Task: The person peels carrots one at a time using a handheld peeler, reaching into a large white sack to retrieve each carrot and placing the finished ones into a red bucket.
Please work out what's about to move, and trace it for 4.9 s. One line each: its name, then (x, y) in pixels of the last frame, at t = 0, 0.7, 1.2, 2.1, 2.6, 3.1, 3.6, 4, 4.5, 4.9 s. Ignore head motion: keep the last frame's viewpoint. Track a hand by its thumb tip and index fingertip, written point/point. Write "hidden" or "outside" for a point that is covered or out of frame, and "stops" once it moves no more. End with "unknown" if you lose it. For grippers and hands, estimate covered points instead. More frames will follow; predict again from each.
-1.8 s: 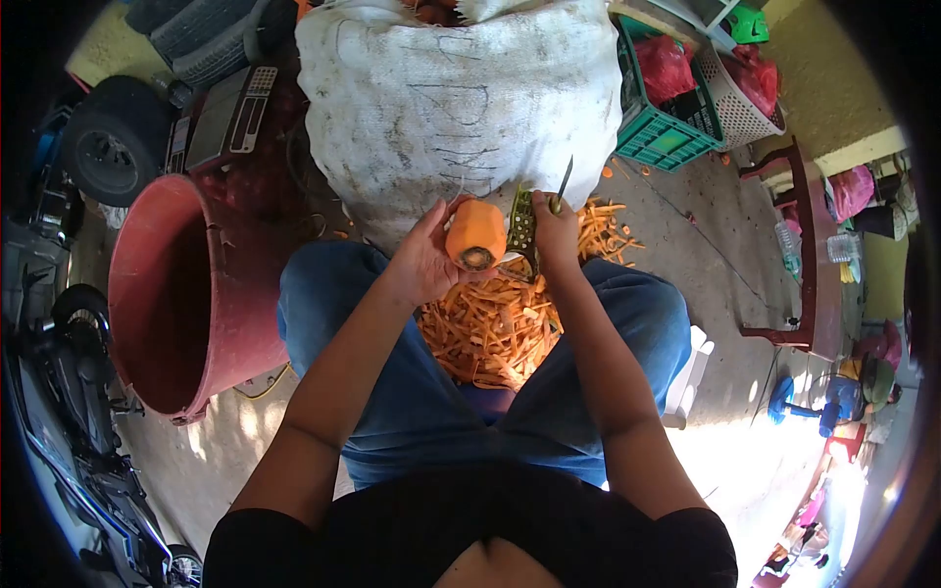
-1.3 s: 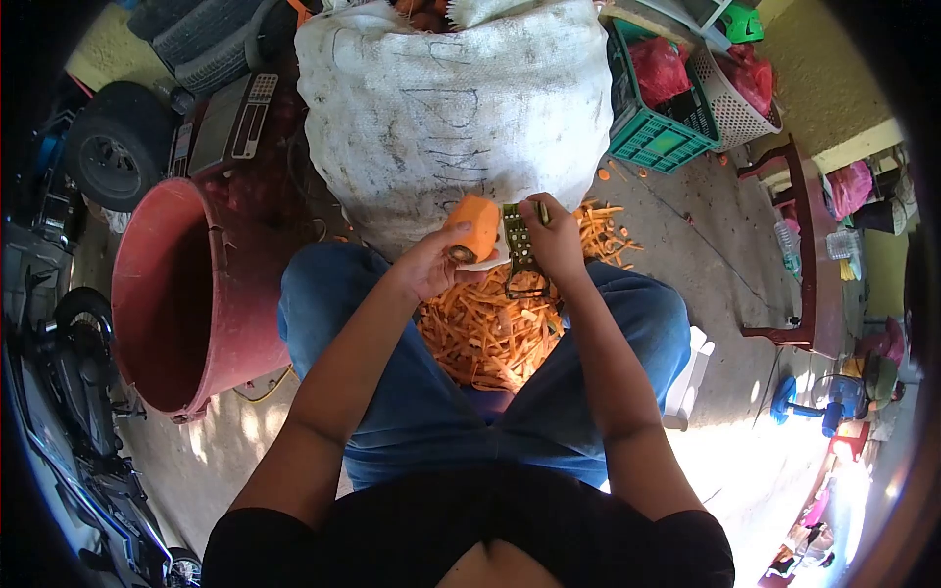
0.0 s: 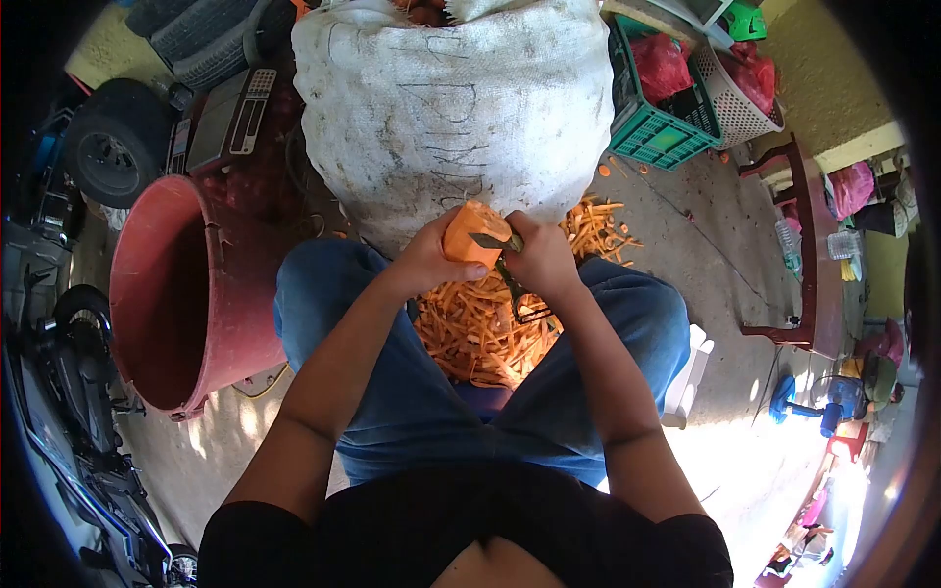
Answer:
thick peeled carrot: (475, 235) (492, 283) (478, 242) (474, 235) (472, 231) (468, 232) (467, 239) stops
green handheld peeler: (518, 288) (524, 277) (528, 269) (520, 285) (513, 291) (509, 292) (508, 291) (511, 293) (508, 289) (497, 291)
small green-handled knife: (497, 243) (512, 225) (522, 212) (496, 237) (495, 242) (496, 240) (498, 237) (502, 239) (497, 233) (490, 228)
left hand: (489, 271)/(487, 219) (497, 328)/(515, 266) (488, 283)/(490, 225) unknown
right hand: (506, 249)/(511, 229) (499, 237)/(506, 228) (511, 212)/(522, 216) (508, 248)/(523, 237) (501, 251)/(514, 236) (496, 250)/(504, 238) (490, 246)/(500, 236) (488, 247)/(497, 235) (483, 243)/(496, 235) (481, 239)/(491, 233)

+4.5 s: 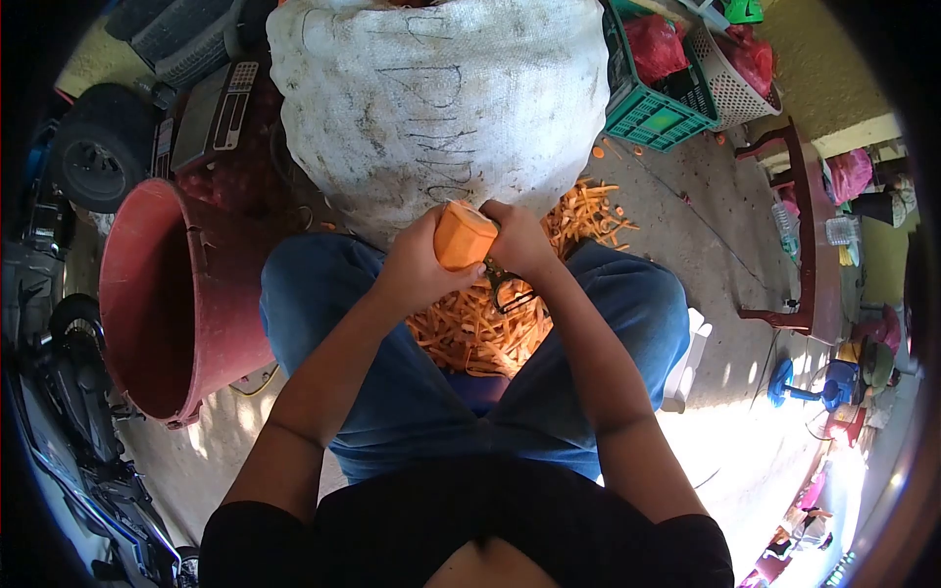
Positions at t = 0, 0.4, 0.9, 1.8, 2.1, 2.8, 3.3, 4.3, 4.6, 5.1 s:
thick peeled carrot: (463, 237) (459, 234) (485, 256) (461, 216) (466, 223) (465, 230) (465, 242) (506, 327) (488, 296) (460, 265)
green handheld peeler: (501, 281) (490, 282) (497, 278) (510, 268) (509, 280) (514, 293) (516, 290) (512, 251) (508, 250) (535, 250)
small green-handled knife: (488, 222) (481, 217) (445, 241) (504, 207) (494, 229) (483, 240) (491, 242) (498, 203) (492, 213) (520, 197)
left hand: (482, 268)/(464, 219) (470, 259)/(444, 210) (497, 291)/(487, 223) (473, 253)/(466, 211) (478, 260)/(470, 206) (472, 264)/(470, 213) (470, 283)/(470, 231) (491, 372)/(531, 308) (479, 341)/(506, 272) (460, 289)/(461, 250)
right hand: (474, 233)/(487, 224) (471, 229)/(482, 222) (452, 250)/(454, 240) (507, 217)/(517, 215) (497, 242)/(509, 229) (500, 246)/(507, 235) (498, 251)/(505, 236) (500, 225)/(510, 217) (497, 224)/(507, 221) (524, 208)/(532, 205)

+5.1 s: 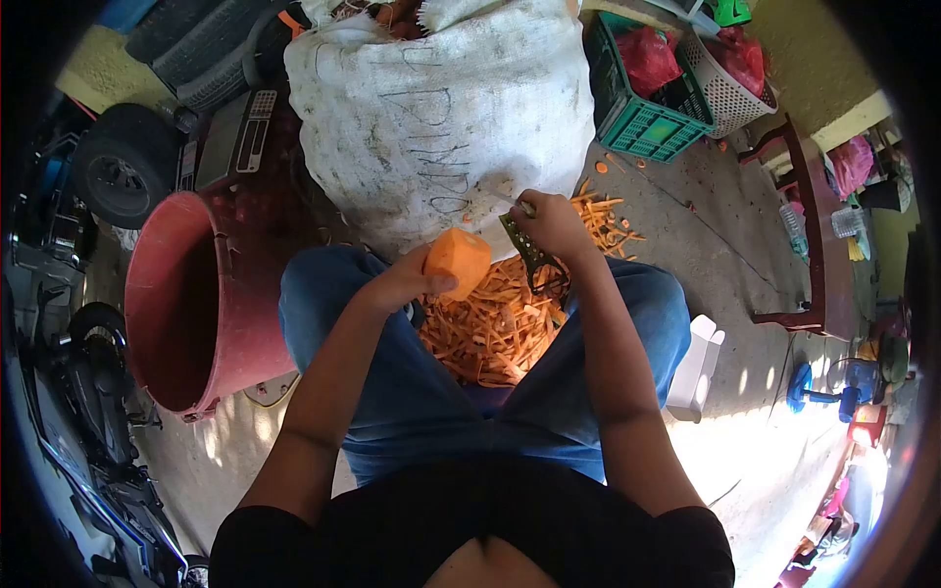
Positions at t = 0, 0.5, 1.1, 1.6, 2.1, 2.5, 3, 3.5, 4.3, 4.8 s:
thick peeled carrot: (457, 263) (148, 261) hidden hidden hidden hidden hidden hidden hidden hidden
long tapered carrot: hidden hidden hidden hidden hidden hidden outside (504, 253) (491, 256) (486, 246)
green handheld peeler: (529, 251) (560, 230) (565, 239) (564, 214) (563, 215) (561, 219) (573, 205) (562, 213) (523, 217) (502, 228)
small green-handled knife: (513, 203) (573, 182) (566, 188) (563, 169) (560, 168) (556, 170) (605, 161) (608, 186) (568, 176) (552, 185)
left hand: (455, 282)/(460, 252) (157, 261)/(132, 258) (354, 33)/(362, 18) (410, 25)/(405, 19) (423, 11)/(414, 8) (456, 23)/(447, 22) outside (498, 234)/(525, 247) (489, 218)/(508, 231) (481, 220)/(510, 227)
right hand: (516, 212)/(525, 210) (561, 190)/(563, 192) (562, 201)/(568, 199) (565, 182)/(571, 180) (565, 179)/(568, 175) (561, 185)/(567, 181) (582, 161)/(574, 164) (587, 175)/(567, 178) (546, 170)/(531, 186) (524, 181)/(520, 199)

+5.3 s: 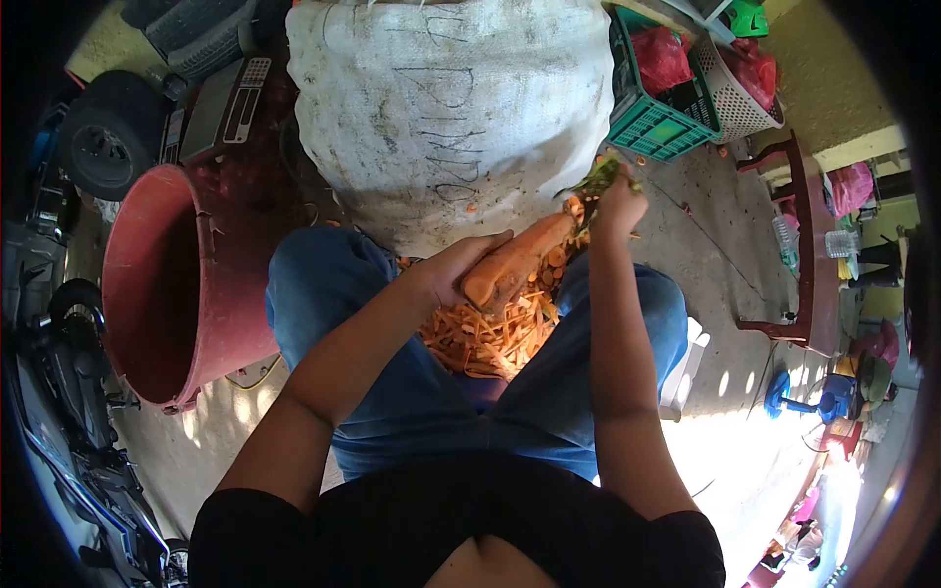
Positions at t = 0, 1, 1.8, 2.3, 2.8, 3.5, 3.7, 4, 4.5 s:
long tapered carrot: (513, 262) (498, 260) (502, 271) (492, 257) (489, 239) (494, 237) (489, 253) (505, 266) (507, 283)
green handheld peeler: (591, 188) (543, 200) (584, 189) (502, 227) (528, 211) (529, 210) (509, 220) (618, 191) (614, 190)
small green-handled knife: (632, 182) (585, 185) (623, 178) (551, 181) (586, 181) (591, 179) (557, 189) (671, 183) (660, 187)
left hand: (509, 232)/(529, 260) (495, 226)/(513, 247) (500, 238)/(515, 261) (486, 217)/(509, 231) (489, 214)/(511, 229) (498, 209)/(516, 231) (492, 215)/(515, 233) (505, 239)/(520, 258) (504, 253)/(518, 276)
right hand: (626, 164)/(611, 181) (573, 168)/(570, 186) (612, 163)/(601, 181) (525, 176)/(523, 194) (558, 164)/(546, 182) (568, 163)/(554, 181) (545, 169)/(543, 187) (663, 169)/(645, 177) (654, 166)/(640, 180)

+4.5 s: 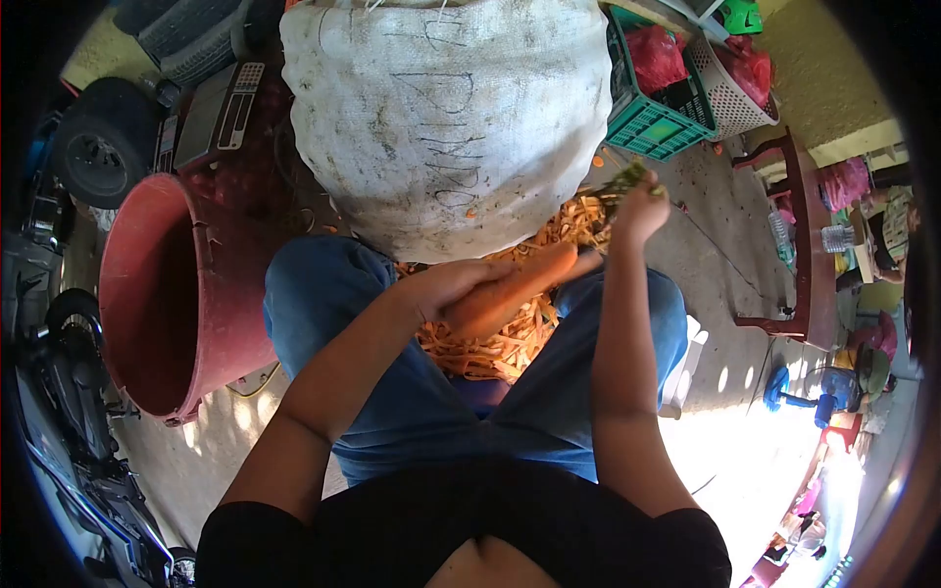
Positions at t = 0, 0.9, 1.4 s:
long tapered carrot: (509, 290) (491, 247) (505, 273)
green handheld peeler: (613, 193) (535, 215) (617, 192)
small green-handled knife: (659, 190) (598, 185) (666, 185)
left hand: (505, 259)/(520, 281) (487, 214)/(512, 232) (501, 249)/(518, 270)
right hand: (653, 168)/(639, 182) (568, 172)/(560, 181) (654, 165)/(638, 172)

